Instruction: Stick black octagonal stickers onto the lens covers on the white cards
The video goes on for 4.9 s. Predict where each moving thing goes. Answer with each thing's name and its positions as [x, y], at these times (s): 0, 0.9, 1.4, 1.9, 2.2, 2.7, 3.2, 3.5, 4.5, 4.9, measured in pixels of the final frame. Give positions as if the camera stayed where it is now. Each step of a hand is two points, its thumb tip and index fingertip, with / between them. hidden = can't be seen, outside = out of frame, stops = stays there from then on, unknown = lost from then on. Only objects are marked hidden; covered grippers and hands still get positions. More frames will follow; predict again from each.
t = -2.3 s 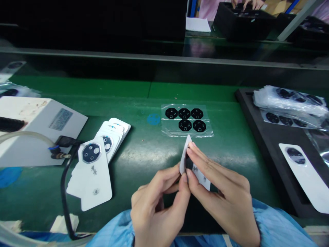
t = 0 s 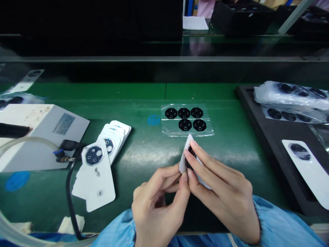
white phone back panel: [194, 167] [193, 162] [191, 164] [194, 165] [192, 165] [190, 164] [192, 166] [190, 165] [191, 166] [187, 165]
left hand: [187, 173]/[186, 169] [183, 167]/[177, 158] [186, 169]/[183, 165] [184, 170]/[182, 166] [184, 169]/[182, 169] [186, 172]/[186, 169] [186, 172]/[184, 171] [186, 171]/[186, 171] [184, 171]/[180, 172] [185, 171]/[183, 173]

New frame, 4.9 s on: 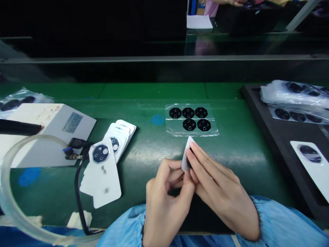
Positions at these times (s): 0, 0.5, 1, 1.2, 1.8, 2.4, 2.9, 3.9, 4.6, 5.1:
white phone back panel: [193, 165] [192, 162] [191, 162] [191, 162] [200, 164] [194, 163] [200, 166] [192, 163] [197, 164] [199, 166]
left hand: [191, 171]/[189, 172] [191, 169]/[186, 171] [190, 168]/[184, 170] [190, 167]/[185, 169] [190, 171]/[186, 171] [192, 170]/[189, 172] [190, 171]/[187, 171] [193, 170]/[189, 175] [192, 169]/[188, 173] [193, 169]/[189, 164]
right hand: [195, 174]/[188, 152] [195, 173]/[185, 153] [194, 174]/[185, 161] [193, 173]/[185, 161] [196, 165]/[189, 148] [195, 172]/[189, 152] [198, 164]/[190, 148] [196, 174]/[188, 153] [198, 174]/[185, 170] [195, 168]/[191, 157]

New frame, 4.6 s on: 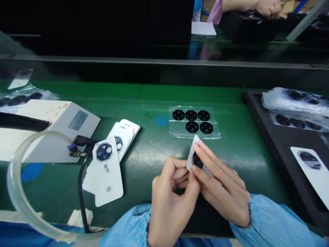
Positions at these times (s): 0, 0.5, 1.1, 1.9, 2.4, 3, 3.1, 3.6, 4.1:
white phone back panel: [202, 165] [204, 167] [205, 167] [196, 162] [189, 162] [205, 182] stops
left hand: [196, 170]/[192, 173] [197, 169]/[193, 165] [194, 171]/[197, 165] [196, 168]/[193, 156] [192, 166]/[190, 154] [188, 166]/[184, 154] stops
right hand: [202, 176]/[190, 170] [199, 170]/[196, 158] [200, 167]/[196, 154] [203, 167]/[191, 150] [202, 165]/[188, 151] [197, 162]/[184, 155] stops

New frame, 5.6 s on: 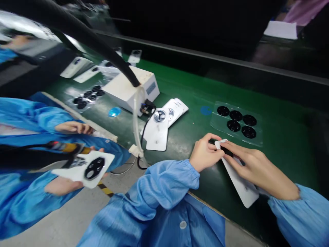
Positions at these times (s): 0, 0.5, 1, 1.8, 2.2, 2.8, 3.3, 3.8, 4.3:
white phone back panel: [239, 177] [227, 155] [230, 164] [231, 175] [233, 176] [232, 175] [231, 174] [229, 172] [229, 172]
black octagonal sticker: [226, 150] [226, 149] [226, 148] [229, 150] [231, 151] stops
left hand: [222, 153]/[221, 141] [223, 153]/[219, 134] [220, 149]/[221, 139] [225, 152]/[234, 143] [227, 159]/[235, 146] [230, 158]/[245, 148] [229, 155]/[241, 151] [227, 156]/[235, 149] [227, 155]/[235, 146]

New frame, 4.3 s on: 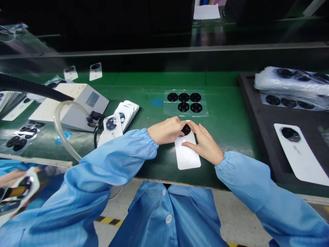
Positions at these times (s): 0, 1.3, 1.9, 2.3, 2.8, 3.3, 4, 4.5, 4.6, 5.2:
white phone back panel: [187, 147] [187, 147] [186, 147] [186, 145] [185, 144] [185, 143] [185, 138] stops
left hand: [181, 134]/[187, 123] [180, 135]/[185, 116] [181, 134]/[187, 114] [182, 135]/[186, 111] [182, 134]/[183, 112] [182, 134]/[183, 113] [182, 132]/[181, 110] [182, 134]/[183, 111] stops
right hand: [183, 143]/[186, 120] [183, 143]/[186, 121] [183, 143]/[184, 129] [183, 143]/[185, 127] [183, 143]/[185, 127] [183, 143]/[186, 126] [184, 141]/[187, 124] [195, 134]/[192, 124] [195, 134]/[192, 124] [194, 136]/[188, 127]

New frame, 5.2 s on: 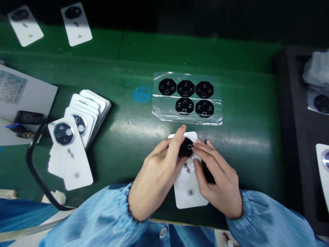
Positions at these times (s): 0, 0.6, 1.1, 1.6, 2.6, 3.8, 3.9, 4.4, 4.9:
white phone back panel: [189, 170] [186, 171] [182, 168] [182, 167] [177, 172] [163, 243] outside outside outside
black octagonal sticker: [185, 148] [183, 147] [182, 146] [181, 148] [174, 151] [182, 216] [182, 222] [185, 232] [186, 246]
left hand: [182, 156]/[186, 126] [177, 169]/[170, 139] [175, 171]/[172, 148] [176, 171]/[171, 145] [175, 173]/[164, 142] [173, 204]/[166, 219] [173, 208]/[163, 225] [172, 219]/[170, 228] [165, 229]/outside
right hand: [199, 162]/[192, 149] [188, 167]/[178, 151] [179, 165]/[173, 153] [190, 156]/[185, 144] [177, 163]/[169, 156] [177, 203]/[181, 206] [175, 208]/[181, 214] [181, 208]/[192, 215] [174, 236]/[181, 242]

